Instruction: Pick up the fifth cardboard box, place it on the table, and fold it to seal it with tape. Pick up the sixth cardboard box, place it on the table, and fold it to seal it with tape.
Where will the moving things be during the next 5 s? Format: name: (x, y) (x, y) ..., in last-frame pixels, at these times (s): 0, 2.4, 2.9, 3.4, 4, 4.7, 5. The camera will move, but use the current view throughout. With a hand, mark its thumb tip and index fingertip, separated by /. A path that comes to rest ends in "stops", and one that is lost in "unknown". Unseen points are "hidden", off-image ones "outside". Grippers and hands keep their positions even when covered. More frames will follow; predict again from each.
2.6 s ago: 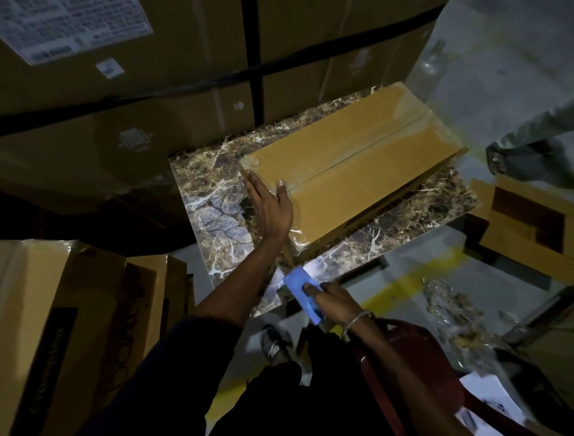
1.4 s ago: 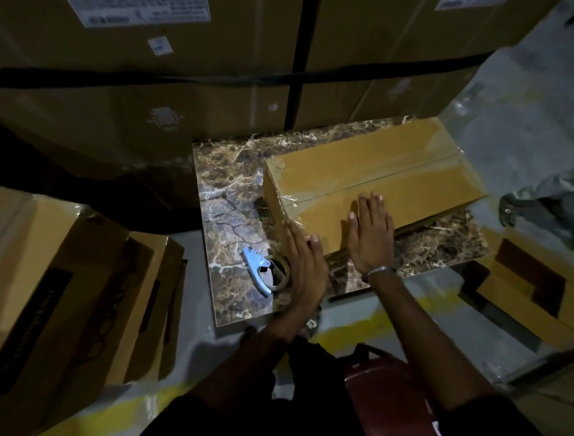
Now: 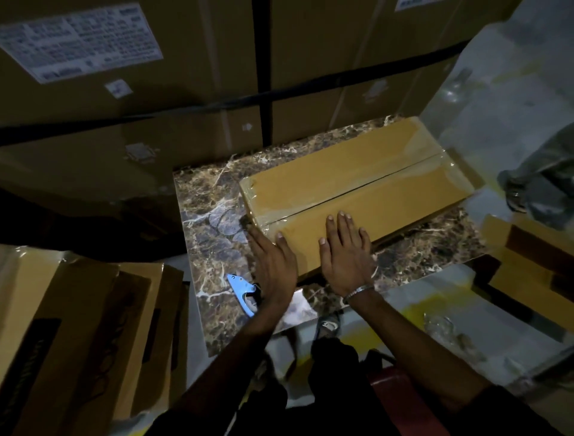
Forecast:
taped Crompton cardboard box: (357, 196) (196, 208) (11, 296) (15, 323) outside stops
left hand: (277, 232)/(250, 225) (42, 293)/(64, 303) outside outside (12, 322)/(2, 300) (389, 240)/(390, 230) (438, 222)/(444, 214)
right hand: (326, 238)/(334, 217) (268, 132)/(286, 140) outside outside (72, 241)/(84, 221) (432, 229)/(435, 227) (472, 235)/(476, 235)

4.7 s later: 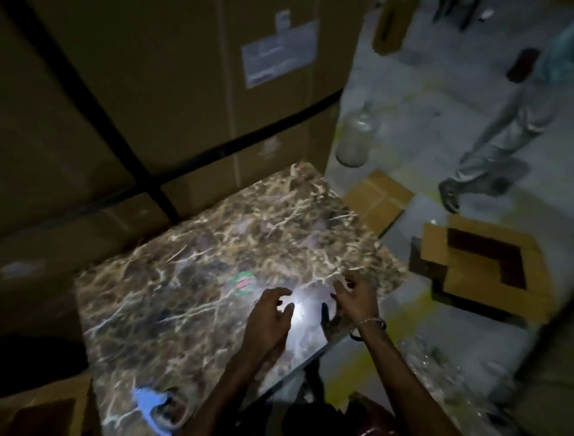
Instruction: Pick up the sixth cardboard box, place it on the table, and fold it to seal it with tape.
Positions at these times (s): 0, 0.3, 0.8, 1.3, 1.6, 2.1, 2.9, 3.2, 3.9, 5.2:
brown cardboard box with flaps: (484, 268) (484, 268) (484, 268) (484, 268) (474, 260) (477, 268) (464, 173) (373, 189) (244, 259) (248, 262)
left hand: (289, 307)/(289, 295) (339, 271)/(342, 262) (414, 243)/(412, 239) (460, 243)/(455, 242) (467, 249)/(444, 248) unknown
right hand: (332, 283)/(338, 277) (376, 274)/(382, 273) (453, 245)/(457, 245) (519, 266)/(517, 267) (517, 276)/(535, 278) (562, 285)/(563, 287) outside (489, 150)/(487, 152) (326, 190)/(331, 192) (302, 202)/(304, 201)

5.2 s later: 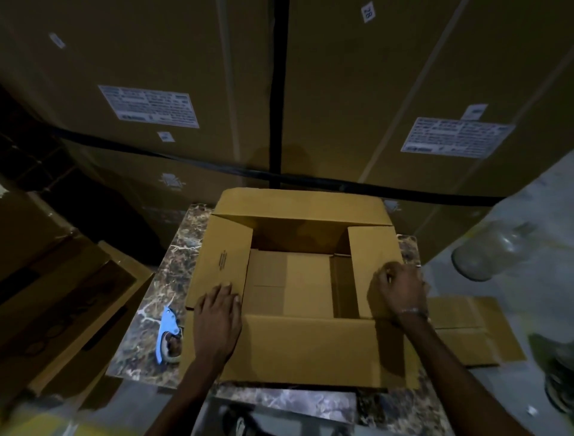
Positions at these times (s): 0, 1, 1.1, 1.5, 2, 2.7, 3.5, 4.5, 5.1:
brown cardboard box with flaps: (300, 288) (304, 309) (301, 301) (302, 291) (300, 287) (312, 289) (317, 290) stops
blue tape dispenser: (169, 336) (169, 336) (169, 336) (169, 336) (169, 336) (168, 333) (121, 278) (300, 309) (249, 257)
left hand: (236, 300)/(233, 297) (171, 331)/(175, 345) (151, 319)/(167, 325) (255, 299)/(221, 288) (219, 311)/(213, 301) (173, 348)/(162, 348) (132, 293)/(114, 286) (258, 291)/(268, 289) (222, 255)/(228, 250)
right hand: (382, 275)/(385, 275) (382, 265)/(379, 235) (378, 284)/(382, 236) (392, 239)/(382, 237) (359, 296)/(374, 259) (207, 282)/(210, 273) (142, 286)/(142, 300) (309, 299)/(310, 308) (250, 247)/(263, 260)

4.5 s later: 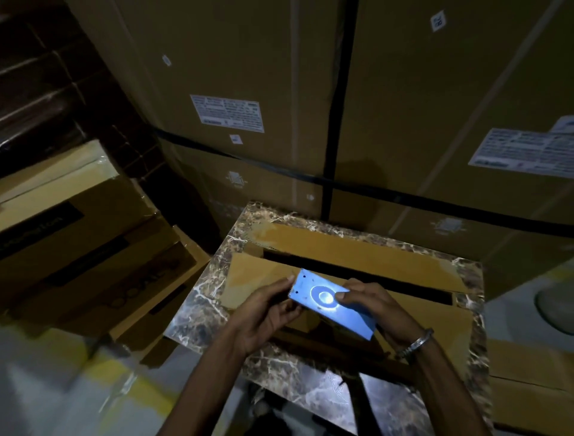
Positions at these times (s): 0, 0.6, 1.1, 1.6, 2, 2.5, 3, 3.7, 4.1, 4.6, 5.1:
brown cardboard box with flaps: (354, 297) (354, 297) (354, 297) (354, 297) (354, 297) (354, 297) (349, 296) (329, 301) (319, 299) stops
blue tape dispenser: (330, 304) (294, 252) (274, 257) (277, 258) (277, 258) (272, 259) (292, 264) (288, 263) (286, 263) (341, 293) (340, 297)
left hand: (294, 281)/(303, 281) (268, 246)/(274, 243) (249, 255)/(253, 253) (233, 258)/(235, 257) (240, 260)/(236, 252) (247, 248)/(247, 245) (246, 248)/(247, 249) (238, 229)/(235, 227) (261, 245)/(238, 233) (260, 243)/(239, 230) (306, 271)/(280, 254)
right hand: (340, 295)/(342, 308) (293, 241)/(303, 254) (275, 245)/(290, 263) (278, 246)/(296, 261) (277, 245)/(296, 263) (273, 247)/(293, 263) (290, 252)/(312, 267) (289, 254)/(307, 271) (287, 254)/(304, 268) (344, 283)/(365, 303) (343, 285)/(363, 290)

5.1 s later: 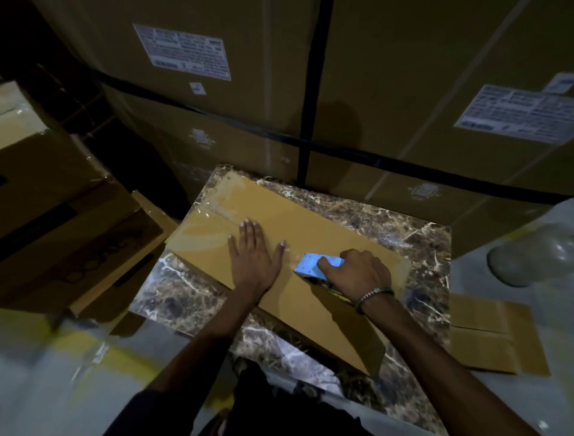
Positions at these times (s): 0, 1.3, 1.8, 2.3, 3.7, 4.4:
brown cardboard box with flaps: (291, 270) (291, 264) (291, 262) stops
blue tape dispenser: (317, 268) (391, 305) (443, 330) (430, 331) (433, 332) (419, 332)
left hand: (282, 242)/(253, 224) (349, 285)/(331, 259) (346, 284)/(330, 258) (359, 292)/(342, 265) (386, 340)/(404, 309) (378, 329)/(384, 294)
right hand: (321, 257)/(340, 260) (394, 295)/(428, 317) (454, 323)/(472, 343) (434, 327)/(464, 353) (434, 336)/(438, 351) (394, 304)/(404, 297)

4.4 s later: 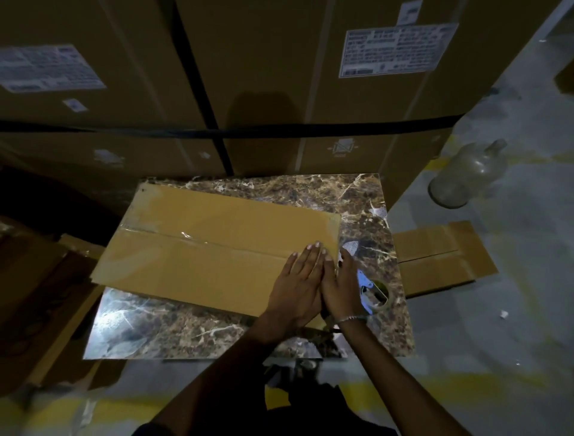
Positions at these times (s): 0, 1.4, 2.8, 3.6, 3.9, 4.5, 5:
brown cardboard box with flaps: (220, 252) (214, 252) (227, 255) (227, 255) (227, 255) (227, 255) (234, 254)
blue tape dispenser: (368, 289) (368, 289) (381, 270) (353, 278) (345, 258) (351, 249) (350, 252)
left hand: (323, 285)/(321, 252) (205, 237)/(196, 217) (361, 234)/(368, 243) (334, 212)/(333, 216) (345, 202)/(346, 202) (337, 214)/(332, 211) (353, 221)/(350, 228)
right hand: (330, 258)/(341, 249) (339, 258)/(328, 267) (398, 289)/(385, 273) (355, 267)/(355, 289) (347, 246)/(346, 270) (356, 237)/(371, 264) (357, 235)/(362, 264)

